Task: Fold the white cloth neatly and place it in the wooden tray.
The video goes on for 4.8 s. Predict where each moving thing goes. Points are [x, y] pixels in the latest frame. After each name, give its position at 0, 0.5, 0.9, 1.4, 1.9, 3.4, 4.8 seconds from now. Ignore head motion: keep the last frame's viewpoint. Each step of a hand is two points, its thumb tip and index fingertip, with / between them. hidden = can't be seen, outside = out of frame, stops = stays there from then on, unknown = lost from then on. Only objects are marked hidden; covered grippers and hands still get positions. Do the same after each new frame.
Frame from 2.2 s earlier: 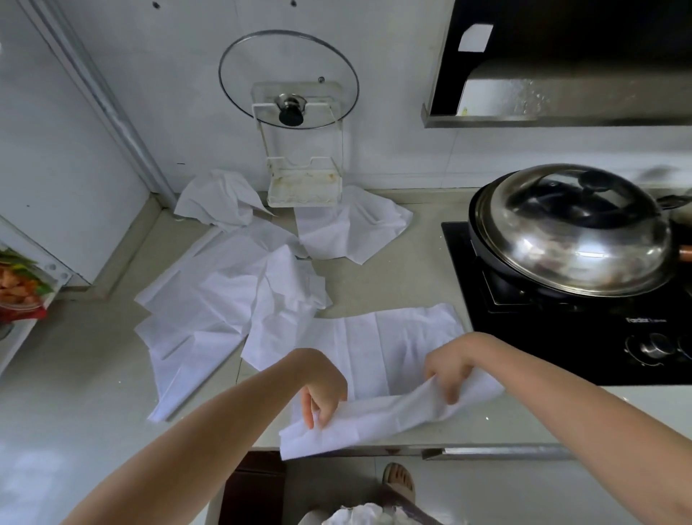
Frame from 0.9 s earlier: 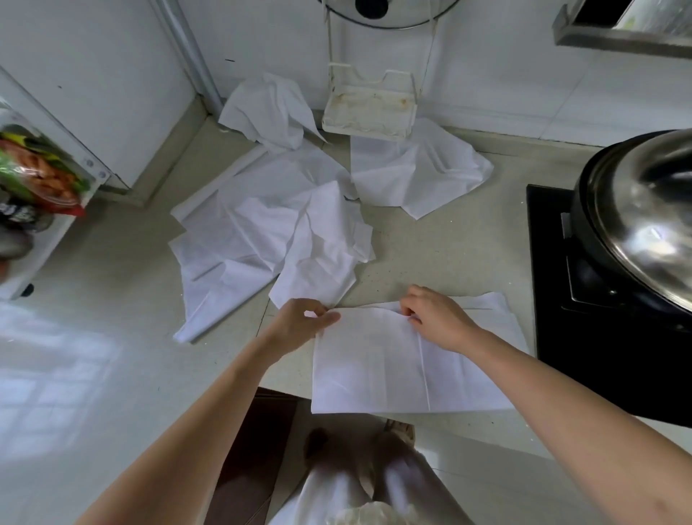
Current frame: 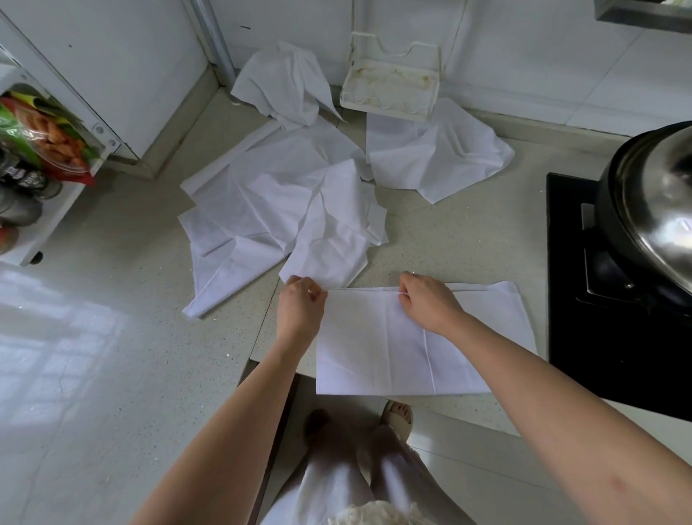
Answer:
white cloth: [416, 341] [416, 339] [415, 338] [417, 333] [427, 329] [410, 324] [402, 347]
left hand: [320, 292]/[318, 298] [311, 295]/[314, 300] [308, 292]/[313, 297] [389, 330]/[388, 301] [396, 337]/[388, 303] [402, 396]/[407, 388] [385, 387]/[385, 388]
right hand: [404, 289]/[406, 289] [420, 287]/[421, 283] [430, 282]/[429, 278] [419, 302]/[424, 285] [488, 367]/[508, 335] [474, 292]/[444, 279] [454, 384]/[454, 404]

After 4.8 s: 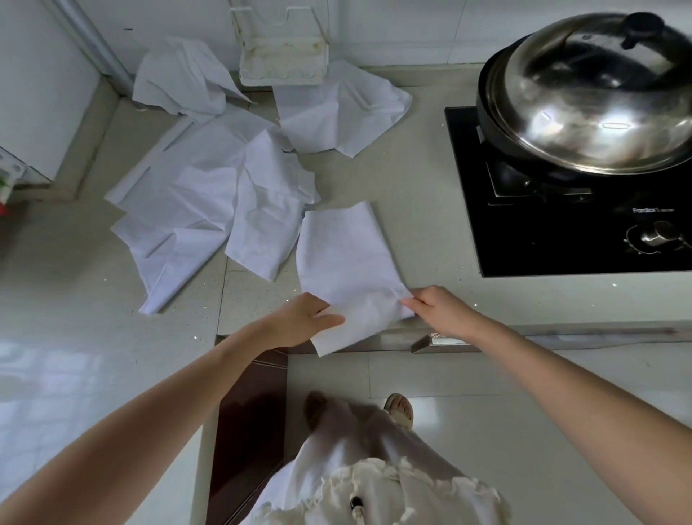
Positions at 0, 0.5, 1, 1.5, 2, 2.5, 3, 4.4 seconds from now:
white cloth: [350, 279] [365, 273] [359, 266] [354, 265] [354, 265] [362, 273] stops
left hand: [342, 315]/[344, 317] [335, 275]/[336, 282] [320, 277]/[317, 284] [315, 272]/[309, 279] [316, 269]/[310, 275] [321, 276]/[316, 277] [315, 241]/[321, 218] [357, 289]/[360, 260]
right hand: [403, 297]/[408, 315] [408, 258]/[417, 276] [401, 239]/[400, 236] [397, 233]/[386, 222] [392, 242]/[385, 223] [415, 262]/[406, 234] [394, 259]/[403, 232] [392, 302]/[395, 271]

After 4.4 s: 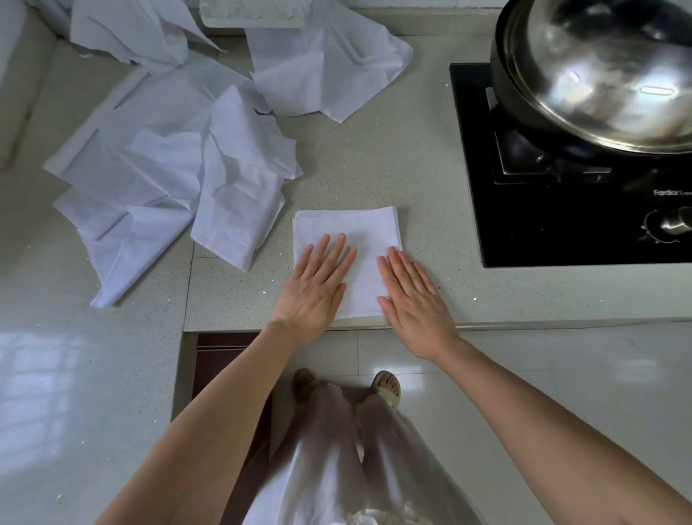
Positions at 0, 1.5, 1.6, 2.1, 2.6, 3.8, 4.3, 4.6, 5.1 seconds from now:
white cloth: [348, 261] [349, 250] [348, 250] [352, 249] [351, 250] [360, 246] [509, 325] outside outside
left hand: [343, 280]/[346, 246] [307, 232]/[299, 249] [298, 232]/[298, 246] [298, 228]/[295, 227] [294, 238]/[300, 225] [329, 223]/[308, 210] [499, 269]/[486, 261] outside outside
right hand: [383, 294]/[386, 258] [399, 234]/[403, 244] [399, 235]/[406, 241] [403, 235]/[411, 235] [407, 268]/[391, 235] [401, 227]/[398, 222] [530, 354]/[539, 352] outside outside

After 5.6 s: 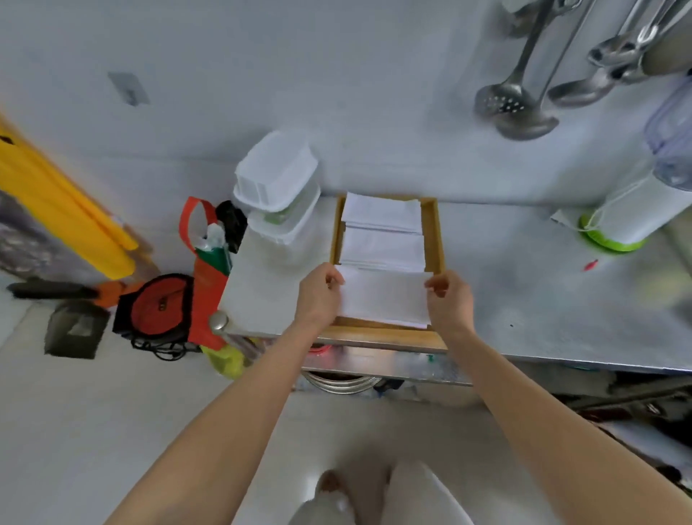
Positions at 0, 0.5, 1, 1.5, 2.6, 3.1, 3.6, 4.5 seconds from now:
white cloth: [383, 296] [390, 232] [380, 234] [380, 234] hidden hidden hidden hidden
left hand: [329, 281]/[341, 280] [361, 241]/[358, 223] [389, 228]/[396, 218] [585, 484]/[594, 478] unknown
right hand: [435, 291]/[427, 284] [421, 249]/[418, 233] [444, 247]/[445, 239] outside unknown

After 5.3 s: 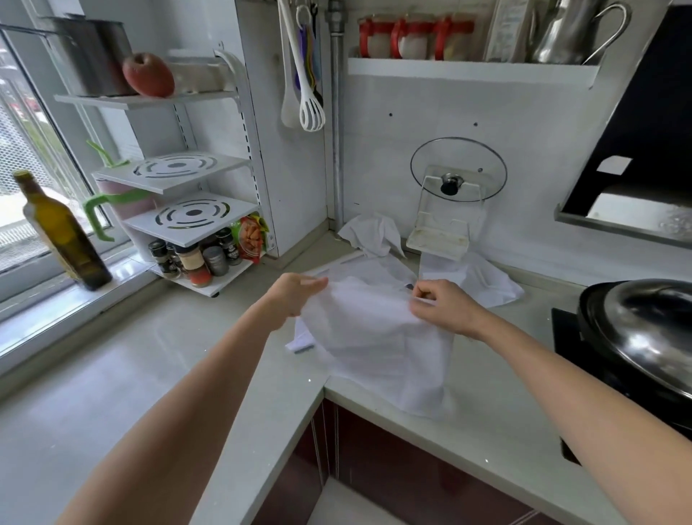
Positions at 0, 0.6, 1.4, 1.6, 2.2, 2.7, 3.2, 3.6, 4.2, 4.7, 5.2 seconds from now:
white cloth: [381, 341] [419, 407] [452, 355] [446, 407] [440, 404] [437, 410] [439, 406] [440, 405] [441, 404] [446, 407] [435, 368]
left hand: [327, 277]/[326, 290] [362, 346]/[351, 350] [397, 375]/[378, 382] [398, 414]/[389, 424] [388, 354]/[381, 374] [386, 357]/[379, 365] [379, 356]/[376, 359] [384, 352]/[374, 356] [384, 353]/[374, 354] [398, 356]/[395, 351] [406, 346]/[391, 337]
right hand: [415, 306]/[424, 310] [460, 393]/[467, 394] [507, 415]/[493, 425] [491, 460]/[515, 456] [480, 372]/[473, 378] [463, 366]/[465, 366] [472, 365]/[468, 360] [477, 368]/[472, 358] [479, 365]/[473, 354] [485, 362]/[474, 361] [468, 331]/[461, 325]

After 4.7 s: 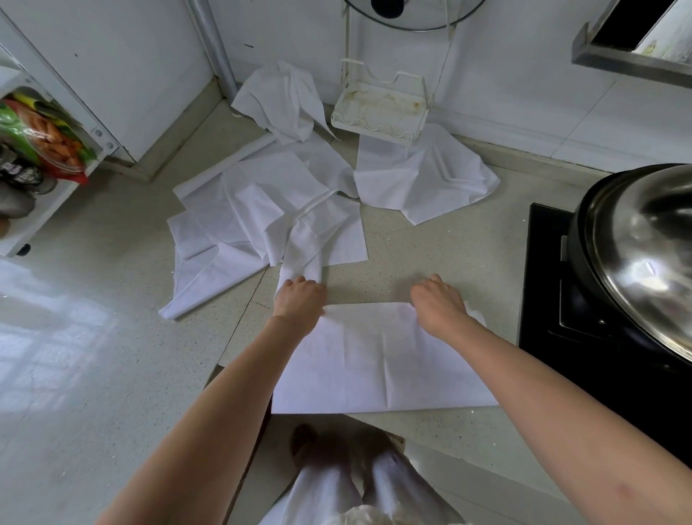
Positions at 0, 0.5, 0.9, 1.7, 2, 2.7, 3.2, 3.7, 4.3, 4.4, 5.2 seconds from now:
white cloth: [383, 357] [371, 310] [374, 302] [374, 302] [374, 304] [373, 315] [399, 312] [409, 296] stops
left hand: [322, 303]/[318, 294] [329, 291]/[310, 279] [340, 296]/[343, 264] [340, 302]/[353, 280] [331, 297]/[349, 284] [339, 364]/[342, 339] [350, 325]/[331, 337] [380, 268]/[366, 279] [365, 286]/[360, 289] [364, 288]/[361, 288] [365, 281]/[361, 280]
right hand: [433, 302]/[421, 298] [416, 255]/[408, 246] [375, 326]/[371, 299] [333, 376]/[342, 333] [329, 396]/[324, 359] [392, 384]/[385, 390] [439, 338]/[438, 361] [468, 280]/[467, 290] [462, 273]/[467, 275] [464, 274]/[471, 273] [459, 274]/[455, 268]

